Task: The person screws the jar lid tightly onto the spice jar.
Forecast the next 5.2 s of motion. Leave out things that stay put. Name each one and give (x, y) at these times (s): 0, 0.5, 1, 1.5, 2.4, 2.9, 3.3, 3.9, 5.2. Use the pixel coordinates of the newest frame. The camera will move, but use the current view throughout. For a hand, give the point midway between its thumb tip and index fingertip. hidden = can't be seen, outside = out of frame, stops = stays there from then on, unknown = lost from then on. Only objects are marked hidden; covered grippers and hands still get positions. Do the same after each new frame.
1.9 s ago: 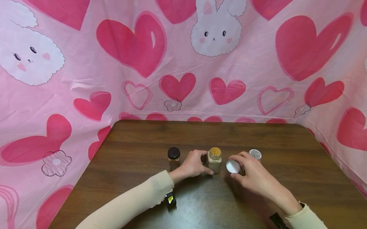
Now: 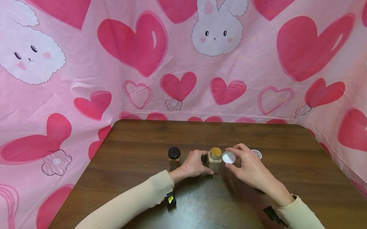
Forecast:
silver metal jar lid: (229, 158) (228, 158) (228, 157) (228, 156) (227, 154) (226, 152) (223, 151) (220, 151) (216, 151)
right hand: (226, 159) (226, 159) (226, 157) (226, 156) (222, 154) (221, 153) (220, 151) (217, 151) (213, 153)

